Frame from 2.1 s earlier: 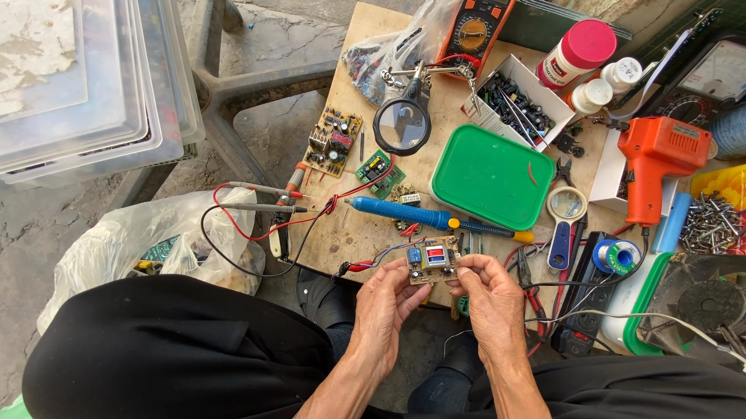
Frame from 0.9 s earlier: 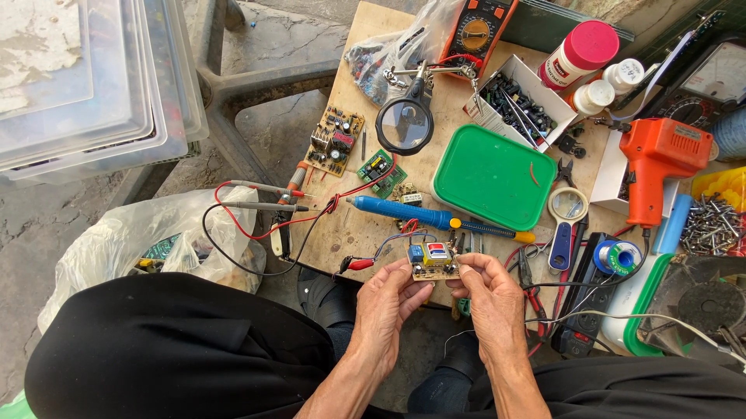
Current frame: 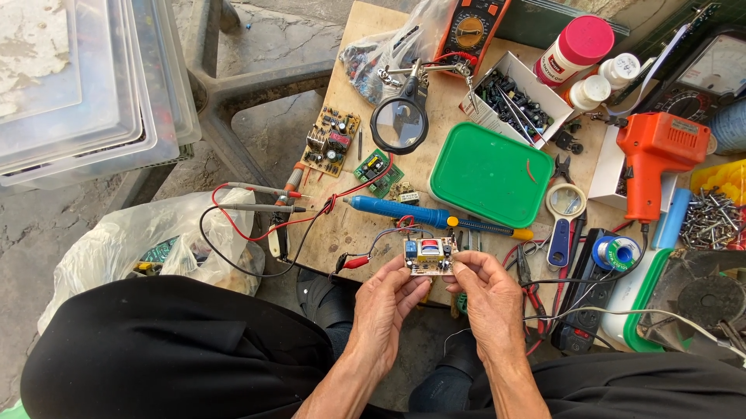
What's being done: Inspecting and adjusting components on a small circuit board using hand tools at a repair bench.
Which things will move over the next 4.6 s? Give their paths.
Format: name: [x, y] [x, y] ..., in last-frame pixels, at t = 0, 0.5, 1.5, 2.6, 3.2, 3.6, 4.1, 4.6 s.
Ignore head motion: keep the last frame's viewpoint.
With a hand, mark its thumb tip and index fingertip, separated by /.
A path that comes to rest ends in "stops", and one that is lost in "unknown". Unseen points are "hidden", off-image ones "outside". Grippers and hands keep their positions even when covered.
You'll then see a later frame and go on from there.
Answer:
small circuit board with transformer and clip leads: [429, 256] [430, 255] [429, 256] [440, 255] [443, 275] [443, 276] [438, 278] [438, 260]
left hand: [406, 268]/[411, 254] [408, 271]/[411, 253] [406, 270]/[414, 252] [415, 270]/[420, 243] [411, 264]/[426, 251] [419, 268]/[429, 255] [428, 270]/[434, 264] [415, 255]/[420, 248]
right hand: [457, 265]/[453, 256] [457, 265]/[454, 256] [457, 265]/[455, 257] [467, 253]/[461, 243] [467, 253]/[460, 256] [463, 252]/[460, 261] [454, 254]/[448, 257] [439, 271]/[452, 246]

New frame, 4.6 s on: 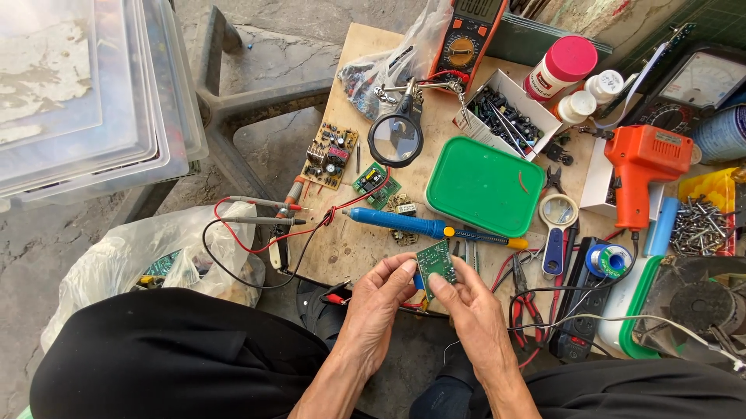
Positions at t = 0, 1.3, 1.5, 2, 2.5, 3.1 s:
small circuit board with transformer and clip leads: [435, 269] [440, 264] [444, 264] [462, 212] [467, 206] [471, 190]
left hand: [411, 263]/[417, 257] [405, 257]/[417, 251] [416, 261]/[415, 250] [445, 198]/[441, 187] [454, 192]/[449, 181] [462, 189]/[446, 167]
right hand: [435, 279]/[448, 255] [417, 293]/[470, 249] [422, 291]/[473, 250] [453, 235]/[489, 215] [482, 221]/[491, 210] [495, 208]/[511, 191]

